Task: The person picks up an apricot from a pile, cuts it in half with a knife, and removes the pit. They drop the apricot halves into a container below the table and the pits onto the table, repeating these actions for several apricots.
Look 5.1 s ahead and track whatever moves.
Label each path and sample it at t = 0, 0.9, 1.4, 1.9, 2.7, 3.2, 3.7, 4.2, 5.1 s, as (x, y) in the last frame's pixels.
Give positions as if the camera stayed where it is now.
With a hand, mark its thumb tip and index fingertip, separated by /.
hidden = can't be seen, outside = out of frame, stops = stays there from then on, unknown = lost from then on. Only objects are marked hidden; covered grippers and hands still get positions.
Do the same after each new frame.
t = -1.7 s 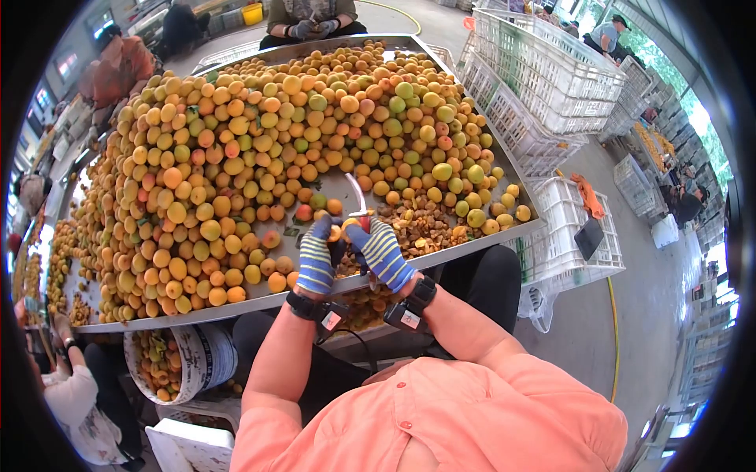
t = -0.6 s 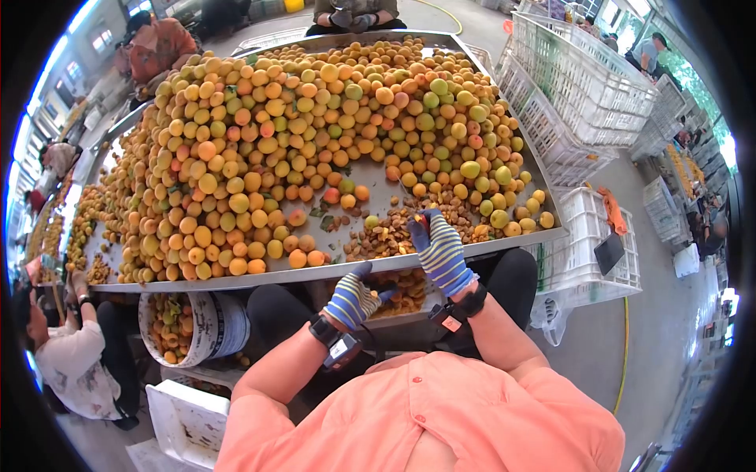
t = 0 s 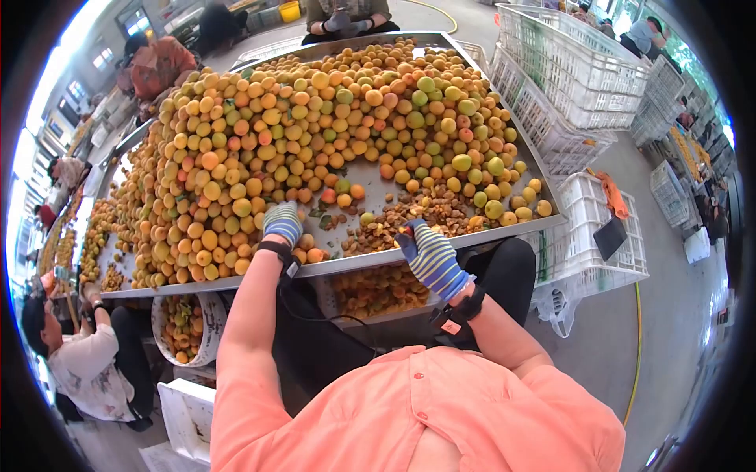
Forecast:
curved knife with red handle: (405, 228) (367, 186) (359, 190) (353, 197) (359, 206) (359, 208) (363, 207) (364, 208) (363, 216)
yellow-orange apricot: (295, 215) (358, 205) (348, 203) (342, 198) (350, 195) (345, 199) (350, 199) (349, 200) (344, 205)
left hand: (302, 220)/(292, 208) (352, 205)/(362, 192) (350, 202)/(352, 193) (332, 196)/(345, 188) (331, 192)/(357, 189) (339, 199)/(349, 187) (342, 198)/(357, 190) (346, 199)/(355, 193) (351, 200)/(355, 194)
right hand: (400, 237)/(411, 231) (372, 204)/(375, 204) (356, 206)/(362, 211) (358, 205)/(356, 224) (356, 215)/(366, 214) (359, 222)/(370, 223) (365, 221)/(376, 221) (366, 222)/(379, 224) (360, 232)/(362, 230)

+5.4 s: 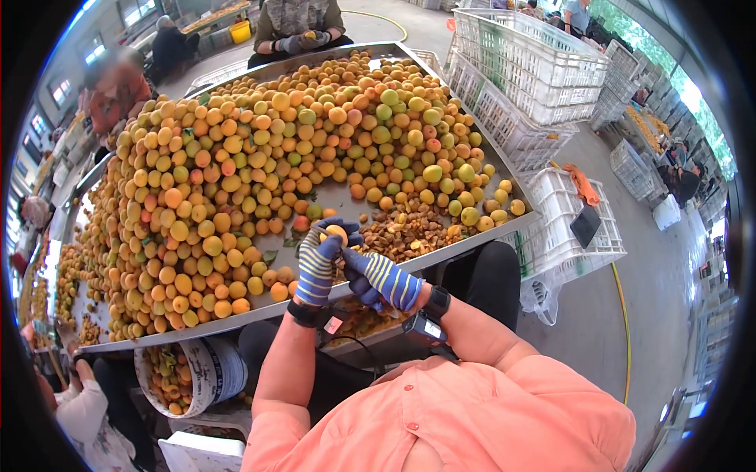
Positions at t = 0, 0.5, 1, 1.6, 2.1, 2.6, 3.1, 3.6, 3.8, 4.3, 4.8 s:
curved knife with red handle: (344, 249) (361, 215) (348, 216) (380, 205) (343, 236) (359, 167) (341, 175) (366, 174) (363, 182) (335, 242) (336, 239)
yellow-orange apricot: (334, 235) (336, 232) (334, 238) (326, 248) (325, 243) (338, 262) (339, 256) (340, 255) (338, 255) (331, 246) (365, 307)
left hand: (335, 234)/(339, 220) (342, 233)/(339, 219) (338, 245)/(336, 219) (325, 255)/(328, 220) (313, 242)/(321, 226) (313, 231)/(342, 236) (319, 234)/(341, 242) (313, 231)/(337, 234) (310, 229)/(334, 233) (304, 228)/(327, 232) (350, 275)/(371, 280)
right hand: (348, 250)/(358, 275) (353, 237)/(368, 235) (341, 242)/(342, 237) (360, 220)/(356, 228) (333, 241)/(342, 234) (340, 183)/(339, 205) (328, 191)/(325, 211) (350, 182)/(355, 208) (350, 184)/(355, 207) (329, 253)/(340, 242) (349, 246)/(360, 239)

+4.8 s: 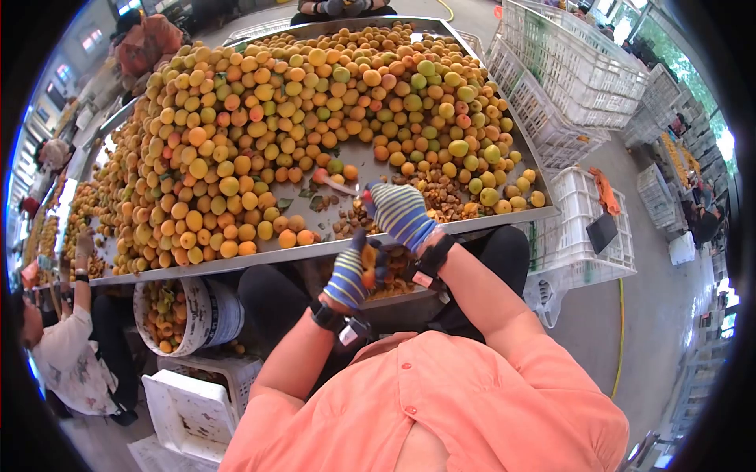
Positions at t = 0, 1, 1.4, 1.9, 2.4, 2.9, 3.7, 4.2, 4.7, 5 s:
curved knife with red handle: (352, 192) (431, 202) (453, 174) (450, 169) (457, 173) (454, 173) (447, 184) (449, 177) (441, 181) (440, 179)
green apricot: (335, 166) (343, 162) (346, 151) (201, 272) (179, 309) hidden hidden hidden hidden hidden
orange apricot: (287, 238) (287, 238) (287, 238) (287, 238) (287, 238) (287, 238) (287, 238) (287, 238) (306, 224) (368, 135)
left hand: (360, 230)/(380, 239) (345, 170)/(345, 151) (346, 144)/(350, 142) (198, 275)/(189, 270) (165, 310)/(166, 305) (180, 324)/(179, 320) (146, 299)/(147, 292) (290, 196)/(285, 194) (312, 207)/(301, 210) (375, 113)/(382, 126)
right hand: (364, 201)/(375, 196) (426, 207)/(436, 206) (446, 190)/(443, 187) (447, 194)/(441, 189) (450, 188)/(445, 192) (449, 192)/(447, 193) (445, 196)/(445, 191) (451, 195)/(448, 199) (442, 197)/(444, 193) (444, 194)/(443, 196)

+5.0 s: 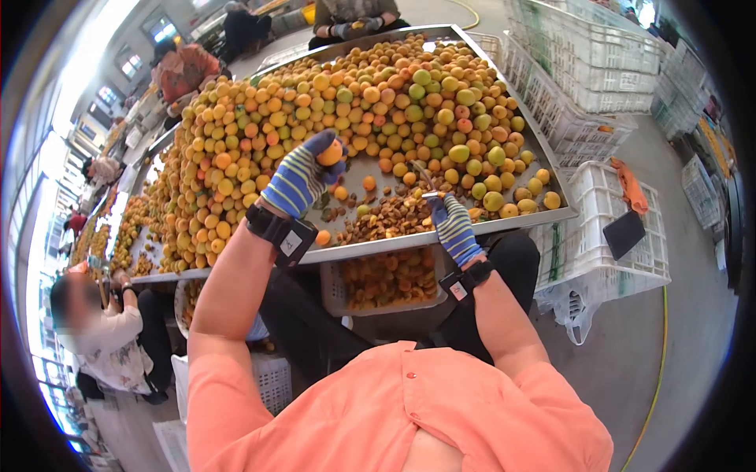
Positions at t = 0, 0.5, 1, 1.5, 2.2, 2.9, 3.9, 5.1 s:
curved knife with red handle: (429, 185) (398, 187) (359, 177) (344, 174) (336, 182) (340, 187) (341, 192) (366, 165)
orange apricot: (330, 152) (367, 199) (348, 194) (338, 192) (326, 181) (331, 182) (335, 185) (350, 198)
left hand: (324, 134)/(338, 143) (352, 190)/(374, 188) (331, 184)/(348, 184) (322, 182)/(338, 180) (310, 174)/(322, 168) (318, 176)/(335, 169) (323, 178)/(340, 178) (337, 196)/(346, 181)
right hand: (432, 200)/(434, 202) (402, 205)/(397, 209) (359, 192)/(361, 194) (341, 187)/(347, 194) (337, 196)/(345, 197) (342, 199)/(357, 199) (343, 203)/(353, 195) (357, 185)/(366, 185)

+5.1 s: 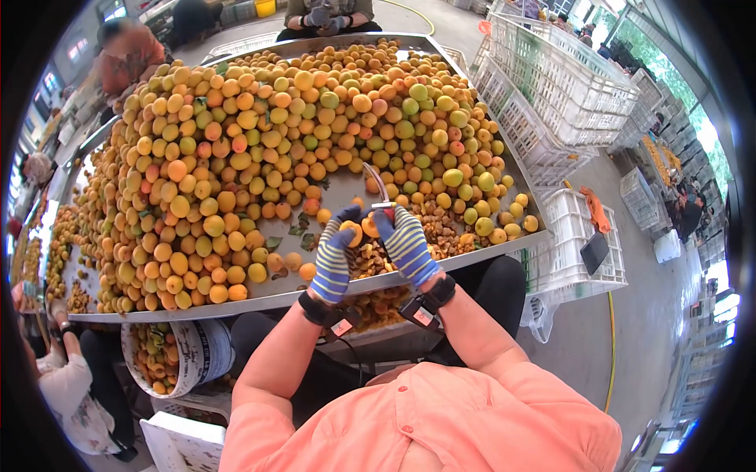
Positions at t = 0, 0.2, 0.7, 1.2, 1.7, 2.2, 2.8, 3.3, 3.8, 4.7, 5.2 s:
curved knife with red handle: (382, 192) (354, 214) (410, 154) (396, 158) (401, 168) (347, 208) (410, 187) (410, 206) (407, 214) (357, 209) (354, 211)
orange apricot: (358, 230) (349, 233) (357, 249) (359, 243) (352, 235) (350, 234) (386, 325) hidden hidden hidden hidden
orange apricot: (307, 271) (307, 271) (307, 271) (307, 271) (307, 271) (307, 271) (307, 271) (325, 259) (345, 246) (345, 228) (340, 228)
left hand: (350, 230)/(357, 211) (339, 226)/(355, 213) (336, 216)/(368, 235) (336, 217)/(362, 232) (328, 213)/(351, 224) (324, 204)/(357, 210) (407, 306)/(405, 310) (338, 275)/(326, 264) (343, 246)/(347, 234) (335, 225)/(346, 215) (338, 225)/(344, 217)
right hand: (372, 217)/(377, 215) (358, 232)/(366, 223) (386, 170)/(376, 187) (374, 172)/(367, 196) (385, 175)/(384, 197) (346, 222)/(357, 213) (406, 207)/(415, 207) (412, 227)/(420, 225) (407, 236)/(409, 231) (363, 225)/(365, 227) (355, 226)/(357, 231)

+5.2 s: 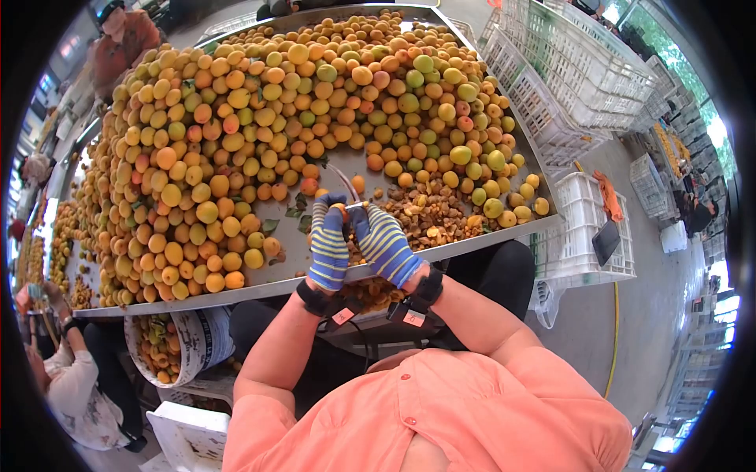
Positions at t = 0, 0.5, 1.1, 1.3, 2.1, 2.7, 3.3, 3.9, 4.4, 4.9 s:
curved knife with red handle: (352, 194) (352, 183) (348, 211) (348, 216) (356, 213) hidden hidden hidden (364, 181) (370, 181)
orange apricot: (338, 212) (335, 201) (330, 207) (334, 211) (339, 202) (343, 209) hidden hidden (352, 223) (355, 211)
left hand: (335, 209)/(341, 200) (326, 199)/(332, 183) (321, 212)/(324, 183) (324, 210)/(327, 183) (318, 196)/(341, 188) (321, 201)/(351, 199) unknown
right hand: (353, 211)/(356, 215) (369, 193)/(365, 223) (354, 234)/(365, 227) (355, 238)/(367, 232) (358, 228)/(372, 227) (367, 246)/(369, 228) unknown

